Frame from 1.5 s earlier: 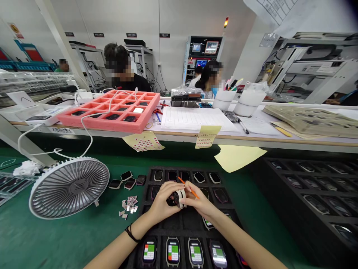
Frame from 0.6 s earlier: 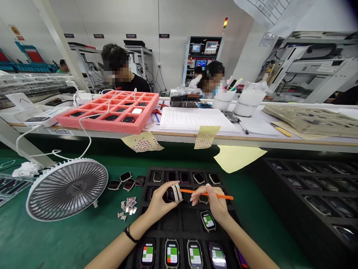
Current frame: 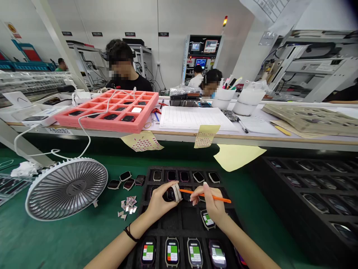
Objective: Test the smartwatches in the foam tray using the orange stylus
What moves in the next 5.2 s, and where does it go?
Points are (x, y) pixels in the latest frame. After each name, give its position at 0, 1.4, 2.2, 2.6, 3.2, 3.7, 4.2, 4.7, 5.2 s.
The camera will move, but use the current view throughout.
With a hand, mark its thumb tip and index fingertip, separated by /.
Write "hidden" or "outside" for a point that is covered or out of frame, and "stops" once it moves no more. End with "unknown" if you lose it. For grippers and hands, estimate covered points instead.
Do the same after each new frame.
orange stylus: (206, 196) (224, 203) (234, 207) (238, 211) (244, 220) (243, 209) (235, 196) (230, 185) (221, 176)
silver smartwatch: (171, 194) (163, 221) hidden hidden hidden hidden hidden hidden hidden
silver smartwatch: (178, 192) (176, 221) (180, 219) (180, 218) (170, 216) stops
silver smartwatch: (208, 219) (208, 219) (208, 219) (208, 219) (208, 219) (208, 219) (216, 217) (213, 207) (194, 179)
purple smartwatch: hidden hidden (229, 222) (229, 222) (232, 223) (226, 211) (222, 195) (216, 181) (208, 174)
left hand: (177, 200)/(178, 183) (170, 237)/(170, 215) (177, 230)/(186, 214) (181, 230)/(186, 214) (174, 227)/(179, 209) (202, 229)/(200, 217) (217, 228)/(212, 208) (210, 215)/(218, 202) (196, 179)/(193, 170)
right hand: (204, 186)/(191, 200) (214, 190)/(204, 200) (227, 208)/(223, 207) (231, 211)/(225, 212) (234, 217)/(225, 215) (230, 206)/(221, 203) (222, 205)/(220, 188) (214, 189)/(216, 176) (211, 175)/(209, 169)

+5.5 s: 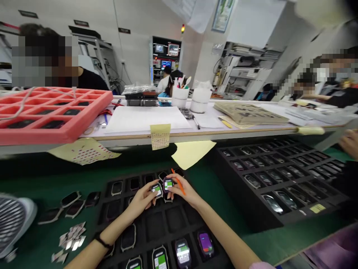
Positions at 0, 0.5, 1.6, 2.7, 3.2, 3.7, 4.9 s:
orange stylus: (178, 182) (176, 185) stops
silver smartwatch: (157, 191) (153, 196) (152, 194) (150, 193) (151, 194) stops
purple smartwatch: (168, 184) (165, 191) stops
left hand: (157, 193)/(157, 182) (156, 195)/(158, 186) (158, 201)/(157, 183) (154, 190)/(156, 184) stops

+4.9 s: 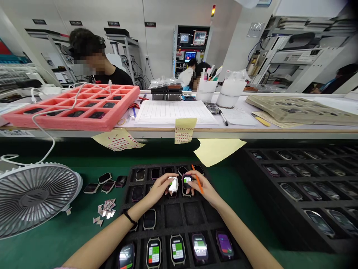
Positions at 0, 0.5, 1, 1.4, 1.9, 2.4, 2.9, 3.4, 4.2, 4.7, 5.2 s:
left hand: (175, 178)/(179, 176) (175, 179)/(179, 177) (178, 183)/(177, 172) (176, 179)/(179, 180) (179, 187)/(178, 177) (174, 177)/(178, 176) (178, 184)/(177, 172) (174, 177)/(178, 173) (175, 178)/(177, 174) (176, 179)/(178, 180) (175, 182)/(176, 168)
right hand: (188, 181)/(186, 176) (190, 177)/(188, 177) (187, 182)/(188, 173) (190, 177)/(189, 177) (186, 183)/(188, 175) (192, 175)/(189, 175) (187, 182)/(188, 174) (191, 176)/(192, 177) (187, 183)/(188, 173) stops

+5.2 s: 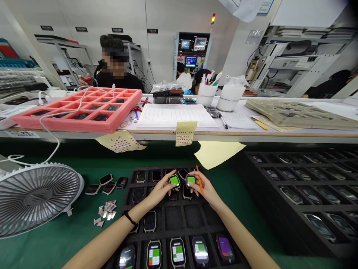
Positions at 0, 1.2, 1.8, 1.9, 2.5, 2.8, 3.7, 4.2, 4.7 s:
orange stylus: (200, 180) (200, 180) (193, 185) (189, 185) (174, 189) (178, 193) (192, 184) (190, 192) (190, 195)
silver smartwatch: (175, 181) (173, 183) (178, 191) (177, 191) (161, 195) stops
purple smartwatch: (191, 181) (191, 181) (185, 188) (183, 188) (165, 190) stops
left hand: (176, 183)/(177, 170) (176, 182)/(178, 173) (179, 195)/(183, 182) (177, 196)/(183, 182) (162, 198)/(167, 183) (163, 200)/(169, 184) (162, 198)/(167, 182) stops
right hand: (188, 183)/(189, 176) (189, 180)/(189, 176) (185, 182)/(181, 178) (180, 184)/(176, 178) (163, 193)/(159, 183) (166, 198)/(160, 185) (190, 173)/(175, 177) (186, 182)/(174, 192) (184, 184)/(171, 194)

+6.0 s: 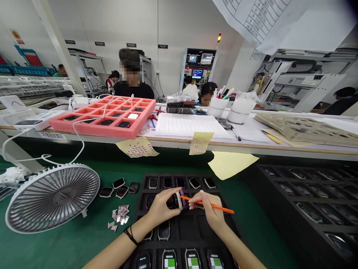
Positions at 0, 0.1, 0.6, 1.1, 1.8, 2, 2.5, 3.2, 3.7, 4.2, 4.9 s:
orange stylus: (208, 205) (207, 205) (207, 204) (207, 205) (207, 205) (207, 205) (206, 206) (239, 207) outside outside (202, 224)
silver smartwatch: (176, 201) (176, 201) (175, 201) (175, 201) (175, 201) (175, 201) (175, 201) (195, 221) (204, 227) stops
purple smartwatch: (182, 198) (182, 198) (183, 198) (183, 198) (183, 198) (183, 198) (182, 198) (185, 215) (186, 228) stops
purple smartwatch: (143, 262) (143, 262) (143, 262) (143, 262) (143, 262) (143, 262) (143, 262) (143, 262) (143, 262) (143, 262) outside
silver smartwatch: (169, 261) (169, 261) (169, 261) (169, 261) (169, 261) (169, 261) (169, 261) (169, 261) (169, 261) outside (186, 228)
left hand: (177, 207)/(182, 189) (176, 207)/(183, 189) (176, 208)/(182, 189) (176, 208)/(182, 189) (181, 208)/(183, 189) (182, 208)/(183, 189) (181, 208)/(182, 190) (204, 245)/(197, 219) (166, 253)/(154, 257) (146, 254)/(143, 261) (135, 267)/(147, 255)
right hand: (201, 193)/(187, 202) (200, 194)/(187, 204) (201, 193)/(188, 202) (200, 193)/(188, 203) (201, 193)/(189, 205) (201, 193)/(189, 204) (200, 194)/(187, 205) (231, 194)/(217, 201) (182, 256)/outside (169, 263)/(161, 253) (187, 218)/(177, 215)

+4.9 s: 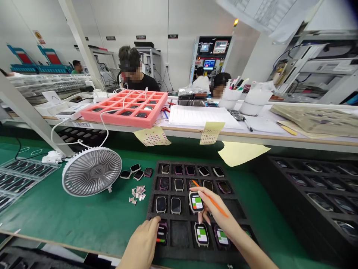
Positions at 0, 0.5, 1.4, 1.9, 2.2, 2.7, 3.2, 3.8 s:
orange stylus: (210, 199) (204, 175) (207, 174) (208, 171) (207, 171) stops
purple smartwatch: (161, 232) (168, 214) (178, 185) (183, 172) (183, 174) stops
silver smartwatch: (196, 202) (193, 177) stops
right hand: (198, 192)/(189, 192) (197, 170)/(190, 171) (197, 175)/(194, 167) (200, 169)/(195, 166) (199, 171)/(195, 165) (198, 172)/(193, 166) (197, 172)/(193, 167) (196, 174)/(193, 169)

